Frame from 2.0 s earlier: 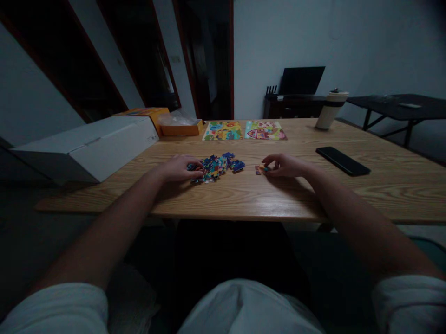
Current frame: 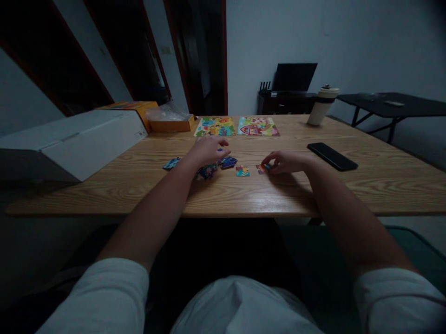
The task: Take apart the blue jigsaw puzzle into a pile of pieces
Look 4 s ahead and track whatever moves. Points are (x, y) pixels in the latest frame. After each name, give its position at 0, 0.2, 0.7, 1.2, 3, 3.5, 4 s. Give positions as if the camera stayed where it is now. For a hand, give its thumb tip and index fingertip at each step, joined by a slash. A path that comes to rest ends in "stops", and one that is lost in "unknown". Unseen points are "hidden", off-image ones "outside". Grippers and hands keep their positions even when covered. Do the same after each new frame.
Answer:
orange and blue puzzle piece: (263, 169) (263, 169) (259, 164) (251, 166) (252, 169) stops
teal and yellow puzzle piece: (242, 172) (242, 172) (242, 171) (250, 175) (256, 179) stops
left hand: (230, 153)/(228, 148) (211, 160)/(211, 154) (235, 176)/(233, 174) (245, 178)/(246, 174) (210, 162)/(206, 153) unknown
right hand: (270, 176)/(261, 168) (269, 175)/(262, 167) (263, 169)/(263, 164) (254, 169)/(255, 164) (257, 174)/(255, 165) stops

